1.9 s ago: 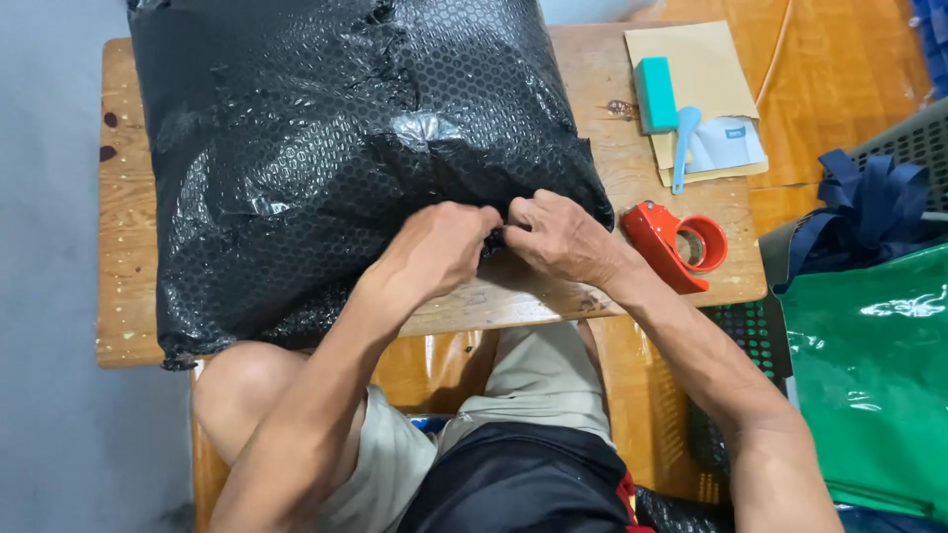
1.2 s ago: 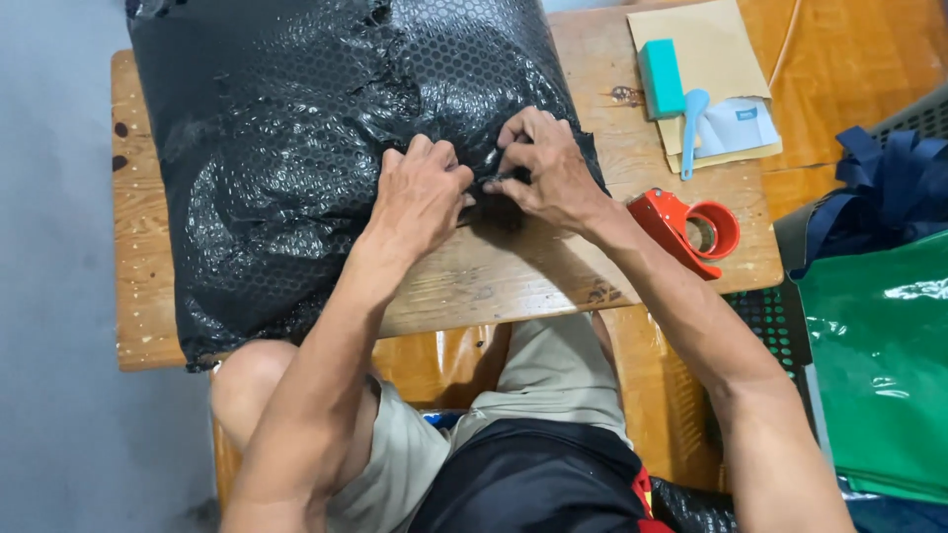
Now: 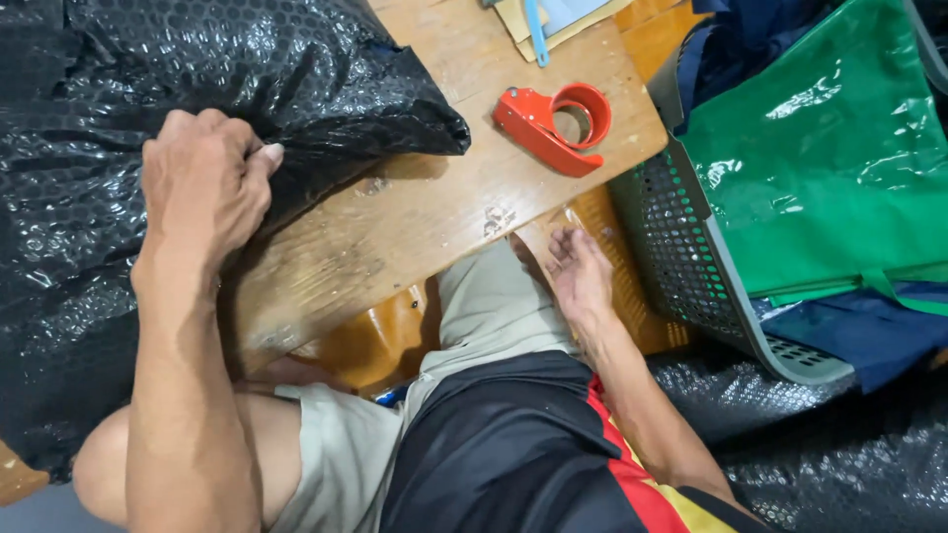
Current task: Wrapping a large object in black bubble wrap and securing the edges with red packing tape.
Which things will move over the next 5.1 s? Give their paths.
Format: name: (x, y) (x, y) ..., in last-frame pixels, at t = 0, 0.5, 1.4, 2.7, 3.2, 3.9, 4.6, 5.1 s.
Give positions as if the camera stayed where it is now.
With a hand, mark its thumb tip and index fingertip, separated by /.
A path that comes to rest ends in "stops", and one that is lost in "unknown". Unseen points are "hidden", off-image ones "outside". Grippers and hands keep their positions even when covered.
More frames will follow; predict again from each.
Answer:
black bubble-wrapped package: (148, 104) (154, 94) (97, 197) (94, 178) (98, 177) (104, 175) (104, 184) (85, 159)
left hand: (267, 150)/(254, 159) (266, 149)/(251, 156) (290, 159)/(277, 166) (312, 161)/(276, 168) (310, 166)/(278, 181) (303, 165)/(276, 174) (286, 172)/(268, 171) (170, 290)/(112, 271)
right hand: (579, 233)/(570, 229) (571, 224)/(567, 218) (322, 171)/(321, 158) (291, 141)/(278, 63) (313, 134)/(302, 64) (311, 143)/(316, 81) (293, 170)/(304, 85) (180, 313)/(167, 291)

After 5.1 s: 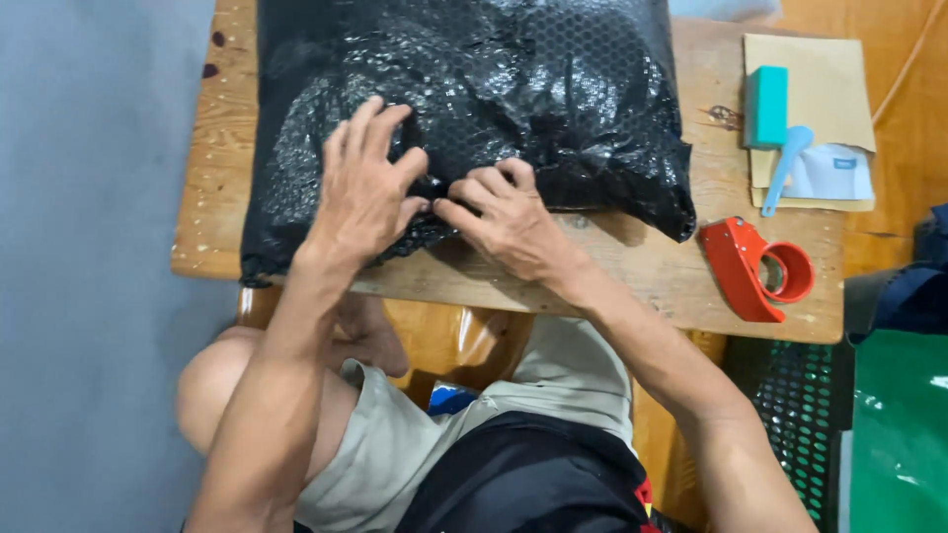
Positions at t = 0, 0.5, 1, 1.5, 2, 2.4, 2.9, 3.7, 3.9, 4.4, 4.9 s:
black bubble-wrapped package: (467, 89) (442, 95) (429, 101) (449, 96) (453, 92) (452, 108) (457, 103) (457, 97) (459, 93) (461, 104) (455, 116)
left hand: (421, 202)/(412, 167) (439, 196)/(413, 201) (310, 264)/(221, 273) (336, 262)/(318, 263) (337, 253)/(331, 260) (314, 239)/(304, 253) (367, 294)/(328, 294) (389, 223)/(358, 190) (385, 220)/(366, 200) (396, 197)/(377, 195) (434, 212)/(428, 179)
right hand: (450, 226)/(437, 204) (440, 233)/(449, 228) (361, 254)/(368, 239) (361, 230)/(367, 223) (332, 239)/(326, 203) (387, 241)/(408, 229) (386, 270)/(419, 229) (379, 271)/(426, 230) (384, 269)/(419, 223) (387, 282)/(422, 232) (466, 272)/(454, 246)

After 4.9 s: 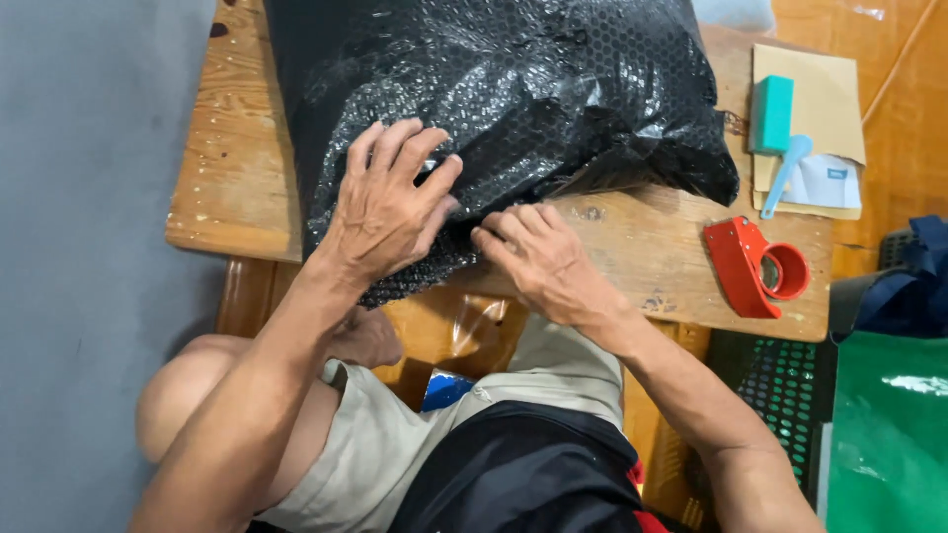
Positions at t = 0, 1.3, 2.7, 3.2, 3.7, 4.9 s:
black bubble-wrapped package: (492, 96) (553, 92) (568, 93) (589, 97) (685, 149) (685, 149)
red tape dispenser: (754, 266) (754, 266) (759, 261) (699, 321) (640, 347) (603, 350)
left hand: (456, 193)/(455, 159) (516, 188)/(508, 218) (438, 177)/(429, 166) (444, 156)/(424, 139) (555, 231)/(526, 232) (592, 294)/(561, 262)
right hand: (484, 256)/(474, 230) (481, 255)/(486, 256) (718, 277)/(776, 268) (697, 342)/(696, 329) (639, 363)/(633, 361) (576, 395)/(598, 379)

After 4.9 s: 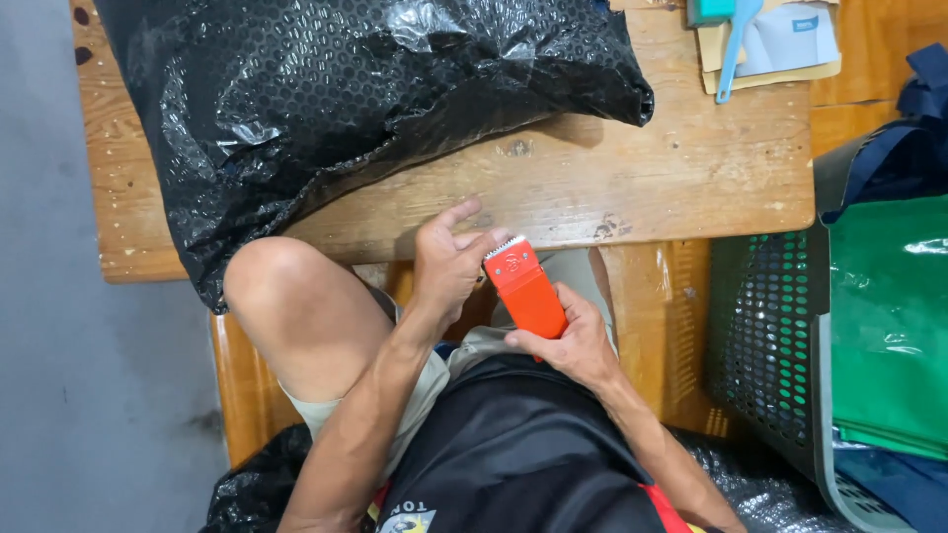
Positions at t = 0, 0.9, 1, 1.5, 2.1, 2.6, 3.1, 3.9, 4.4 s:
red tape dispenser: (526, 289) (527, 300) (529, 299) (533, 300) (534, 300) (549, 300) (645, 212) (677, 184) (677, 184)
piece of clear tape: hidden hidden hidden hidden hidden hidden hidden (525, 221) (504, 243)
left hand: (500, 234)/(473, 206) (503, 229)/(477, 200) (503, 230)/(477, 199) (511, 238)/(485, 194) (518, 246)/(498, 199) (540, 271)/(574, 249) (579, 296)/(563, 216) (438, 285)/(484, 174) (494, 359)/(488, 217)
right hand: (507, 340)/(531, 319) (513, 352)/(527, 327) (511, 351)/(525, 328) (514, 347)/(527, 331) (513, 344)/(525, 329) (515, 325)/(533, 321) (603, 233)/(651, 219) (548, 219)/(536, 200) (515, 242)/(523, 231)

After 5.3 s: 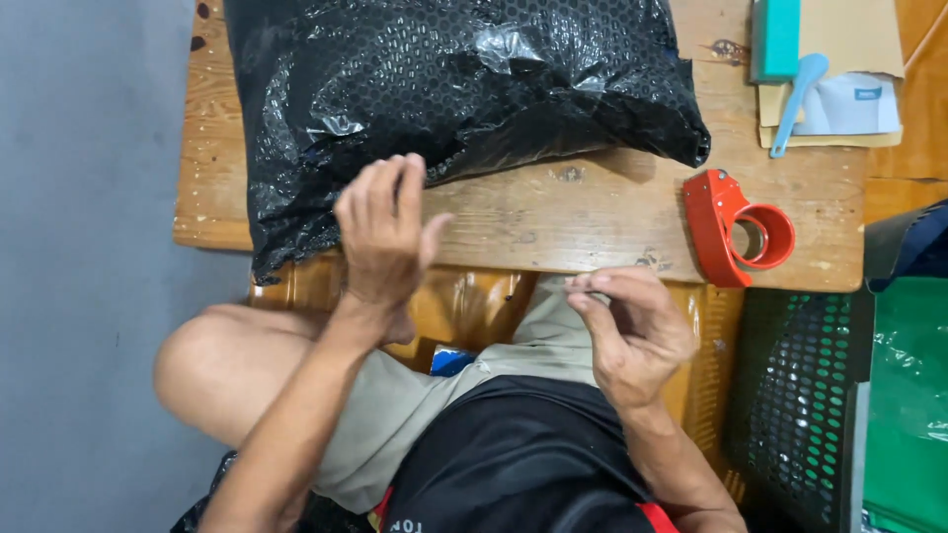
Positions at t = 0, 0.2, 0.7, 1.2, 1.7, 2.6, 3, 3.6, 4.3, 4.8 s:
black bubble-wrapped package: (452, 81) (451, 71) (420, 43) (395, 41) (384, 34) (375, 29) (373, 30) (376, 31) (373, 31) (383, 35)
piece of clear tape: (558, 287) (524, 271) (423, 195) (385, 147) (379, 134) (366, 126) hidden hidden hidden hidden
left hand: (453, 205)/(418, 157) (389, 163)/(372, 169) (376, 161)/(365, 156) (369, 150)/(369, 159) (369, 148)/(369, 160) (372, 153)/(346, 138) (369, 152)/(344, 140) (364, 149)/(343, 141) (356, 151)/(333, 145) (303, 184)/(277, 143)
right hand: (571, 292)/(594, 282) (542, 267)/(559, 248) (435, 208)/(465, 135) (398, 146)/(426, 77) (393, 138)/(403, 86) (364, 126)/(396, 87) (375, 115)/(402, 94) (384, 147)/(398, 88) (409, 143)/(403, 94) (370, 162)/(358, 88)

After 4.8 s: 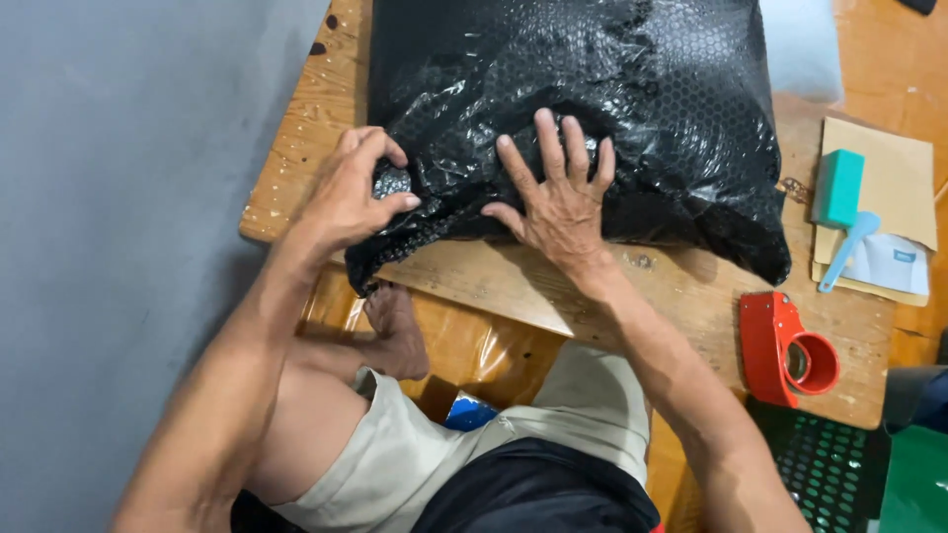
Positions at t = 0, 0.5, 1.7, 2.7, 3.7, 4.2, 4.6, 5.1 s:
black bubble-wrapped package: (570, 111) (570, 116) (570, 121) (572, 136) (544, 114) (532, 118) (563, 121) (559, 124)
left hand: (414, 206)/(402, 163) (444, 242)/(401, 203) (427, 273)/(393, 267) (420, 292)/(421, 284) (422, 294)/(412, 280) (413, 295)/(402, 275) (425, 262)/(404, 267) (415, 249)/(416, 238)
right hand: (480, 202)/(499, 137) (492, 261)/(522, 226) (441, 292)/(442, 288) (438, 291)/(436, 294) (461, 259)/(449, 230) (453, 251)/(457, 242) (439, 236)/(453, 205) (433, 221)/(452, 211)

